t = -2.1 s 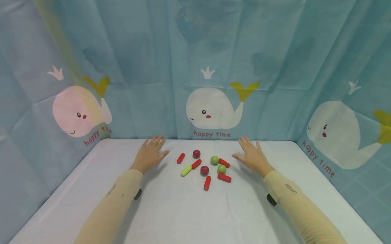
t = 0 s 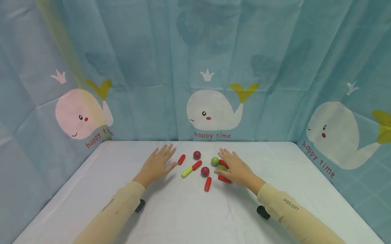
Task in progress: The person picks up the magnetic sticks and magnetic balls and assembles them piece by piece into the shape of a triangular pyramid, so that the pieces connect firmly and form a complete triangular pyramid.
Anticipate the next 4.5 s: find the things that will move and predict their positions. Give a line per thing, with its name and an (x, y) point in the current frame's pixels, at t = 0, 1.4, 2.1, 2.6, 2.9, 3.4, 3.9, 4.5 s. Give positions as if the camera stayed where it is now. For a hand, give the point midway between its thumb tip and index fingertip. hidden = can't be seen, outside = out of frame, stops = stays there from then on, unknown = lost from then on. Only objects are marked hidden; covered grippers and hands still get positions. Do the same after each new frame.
left hand: (172, 158) (181, 164) (182, 168) unknown
right hand: (213, 164) (206, 163) (202, 165) (200, 168) (200, 169) (199, 172) stops

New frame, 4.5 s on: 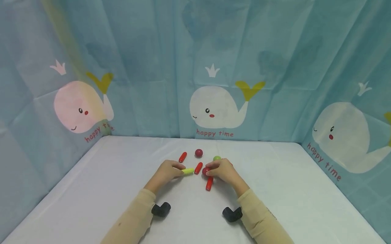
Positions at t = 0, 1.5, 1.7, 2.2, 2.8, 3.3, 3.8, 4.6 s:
left hand: (180, 173) (185, 169) stops

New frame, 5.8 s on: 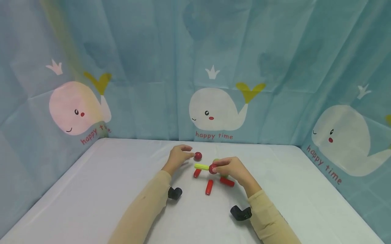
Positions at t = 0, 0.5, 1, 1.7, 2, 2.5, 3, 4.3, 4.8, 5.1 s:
red magnetic ball: (198, 156) (198, 156) (198, 156) (196, 157) (192, 160) (187, 163) (189, 165) (191, 166) stops
left hand: (189, 152) (193, 152) (194, 154) (192, 157) (189, 160) (184, 163) (185, 165) (188, 166) stops

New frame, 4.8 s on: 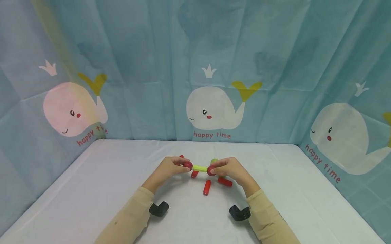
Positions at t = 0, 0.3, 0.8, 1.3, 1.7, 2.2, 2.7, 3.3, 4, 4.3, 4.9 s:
yellow-green magnetic stick: (200, 169) (201, 169) (202, 171) (203, 173) (205, 174) (206, 177) (209, 171) stops
red magnetic ball: (211, 171) (212, 172) (213, 176) (214, 179) (217, 181) (217, 185) (219, 180) stops
red magnetic ball: (188, 167) (189, 167) (191, 167) (192, 168) (195, 168) (197, 169) (200, 163) stops
red magnetic stick: (195, 174) (195, 174) (195, 174) (195, 174) (195, 174) (195, 174) (195, 174) (195, 172) (187, 179) (187, 179) (188, 174)
left hand: (186, 166) (186, 167) (187, 167) (189, 168) (191, 169) (194, 169) (189, 165) (193, 172) (184, 182) (184, 182) (184, 177)
right hand: (207, 170) (206, 171) (206, 175) (205, 175) (205, 177) (204, 177) (207, 172) stops

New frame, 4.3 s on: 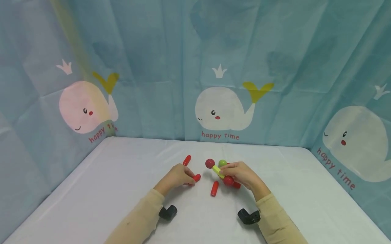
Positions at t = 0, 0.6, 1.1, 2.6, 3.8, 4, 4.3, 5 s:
yellow-green magnetic stick: (219, 171) (218, 172) (218, 173) (217, 176) (219, 181) stops
red magnetic ball: (229, 180) (229, 181) (228, 181) (228, 184) (228, 192) stops
left hand: (192, 182) (192, 177) (194, 177) (195, 177) (196, 179) (196, 179) (196, 178) (197, 171)

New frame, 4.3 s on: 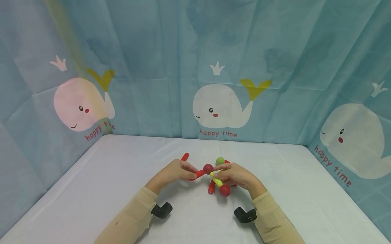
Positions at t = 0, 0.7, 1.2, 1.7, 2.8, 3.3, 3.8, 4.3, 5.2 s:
yellow-green magnetic stick: (216, 180) (218, 179) (223, 178) (235, 173) (239, 170) (236, 172) (233, 172) (230, 173) (230, 172)
red magnetic ball: (225, 190) (226, 190) (232, 189) (243, 183) (247, 181) (244, 182) (240, 183) (238, 183) (237, 184)
red magnetic ball: (208, 169) (210, 168) (215, 168) (227, 161) (232, 160) (229, 161) (225, 161) stops
red magnetic stick: (198, 175) (199, 173) (204, 174) (216, 165) (221, 162) (218, 165) (214, 165) stops
green magnetic ball: (220, 161) (220, 161) (220, 161) (220, 161) (221, 162) (214, 167) (199, 171) (194, 176) (197, 170)
left hand: (194, 176) (195, 169) (201, 159) (208, 157) (217, 160) (211, 166) (197, 172) (191, 177) (193, 170)
right hand: (209, 174) (211, 173) (216, 173) (227, 167) (232, 164) (229, 166) (226, 167) (223, 168) (223, 167)

